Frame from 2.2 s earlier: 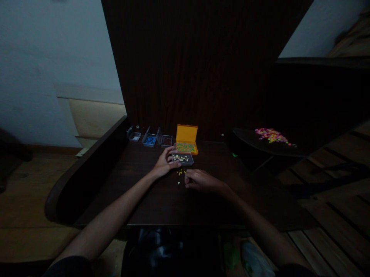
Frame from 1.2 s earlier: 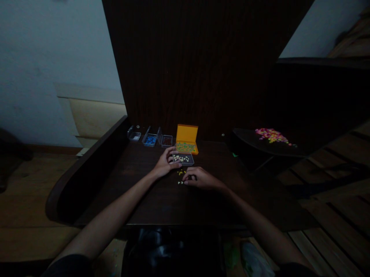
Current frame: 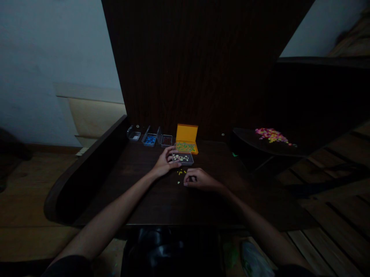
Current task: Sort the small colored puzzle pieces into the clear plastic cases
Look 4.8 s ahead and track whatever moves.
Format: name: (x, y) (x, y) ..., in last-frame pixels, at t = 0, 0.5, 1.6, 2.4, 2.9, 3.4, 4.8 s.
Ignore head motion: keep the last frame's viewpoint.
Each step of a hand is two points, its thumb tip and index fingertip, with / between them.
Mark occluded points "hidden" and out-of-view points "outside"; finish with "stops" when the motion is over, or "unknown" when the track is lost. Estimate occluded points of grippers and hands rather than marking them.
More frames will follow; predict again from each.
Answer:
clear case of cream pieces: (182, 158) (182, 159) (182, 158) (182, 158) (181, 159) (181, 161) (188, 162)
left hand: (181, 166)/(175, 149) (181, 166)/(175, 148) (180, 165)/(175, 148) (181, 165)/(175, 148) (181, 167)/(176, 149) (183, 170)/(179, 151) (185, 173)/(179, 150)
right hand: (184, 185)/(184, 185) (186, 190)/(186, 186) (183, 187)/(182, 183) (181, 184)/(179, 184) (189, 168)/(188, 167) (190, 165)/(188, 166) (193, 173)/(198, 150)

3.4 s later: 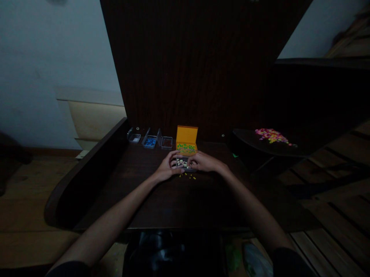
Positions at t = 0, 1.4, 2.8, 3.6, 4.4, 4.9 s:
clear case of cream pieces: (182, 163) (196, 164) (161, 160) (138, 147) (136, 144) (138, 148)
left hand: (184, 172)/(180, 153) (186, 175)/(180, 152) (146, 168)/(146, 170) (134, 154)/(131, 156) (138, 141)/(136, 142) (138, 138)/(137, 140)
right hand: (191, 167)/(189, 168) (194, 175)/(199, 152) (192, 171)/(193, 158) (190, 175)/(188, 166) (194, 165)/(189, 164) (194, 164)/(189, 164)

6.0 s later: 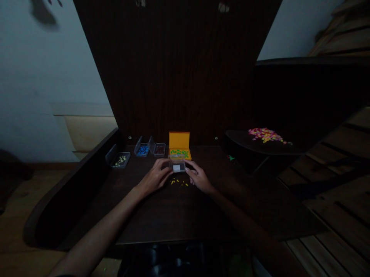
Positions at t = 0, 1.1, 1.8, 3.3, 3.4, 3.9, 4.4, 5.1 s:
small clear case with white label: (177, 165) (171, 164) (163, 161) stops
left hand: (171, 174)/(172, 172) (170, 172)/(168, 155) (163, 165)/(159, 153) stops
right hand: (185, 170)/(182, 160) (185, 177)/(182, 167) (186, 182)/(182, 182) (179, 173)/(175, 171) (179, 173)/(175, 172) (183, 177)/(181, 177) stops

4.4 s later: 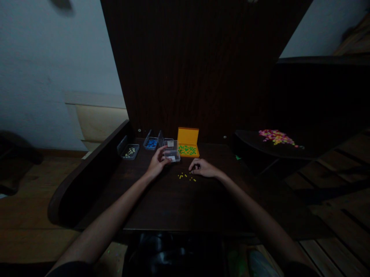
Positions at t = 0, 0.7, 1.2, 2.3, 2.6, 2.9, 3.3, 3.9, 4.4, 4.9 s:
right hand: (192, 173)/(189, 171) (192, 173)/(189, 174) (183, 173)/(181, 173) (180, 175)/(178, 176) (181, 174)/(179, 175) (184, 175)/(183, 176) (184, 177)/(182, 177) (191, 177)/(187, 176) (194, 182)/(191, 176) (188, 182)/(186, 175)

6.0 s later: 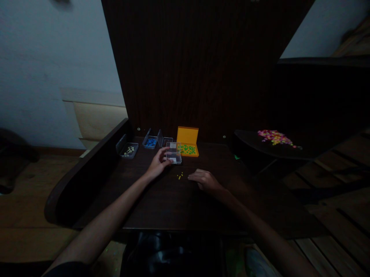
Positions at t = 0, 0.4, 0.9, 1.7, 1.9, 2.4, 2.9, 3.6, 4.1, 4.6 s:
bunch of yellow puzzle pieces: (190, 178) (189, 175) (181, 157) (183, 164) (182, 163) stops
left hand: (173, 161)/(170, 149) (174, 162)/(171, 149) (178, 167)/(175, 152) (178, 168)/(175, 153) (177, 167)/(174, 153) (175, 166)/(172, 152) stops
right hand: (197, 179)/(186, 181) (194, 177)/(185, 177) (181, 160)/(176, 158) (186, 159)/(180, 157) (190, 164)/(185, 163) (187, 180)/(181, 172) (181, 180)/(174, 177) (186, 180)/(180, 173) (187, 178)/(177, 181) (188, 179)/(179, 182)

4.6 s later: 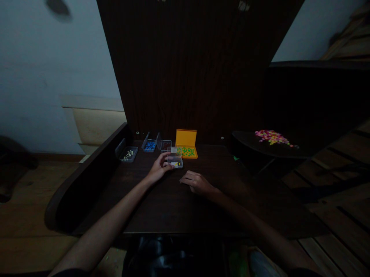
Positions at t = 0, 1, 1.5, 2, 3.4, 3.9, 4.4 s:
bunch of yellow puzzle pieces: (182, 181) (182, 182) (183, 181) (180, 162) (178, 165) stops
right hand: (187, 181)/(178, 184) (187, 182)/(179, 186) (189, 180)/(180, 184) (181, 163)/(175, 165) (189, 170)/(187, 171) (182, 163)/(180, 164) (187, 172)/(192, 153)

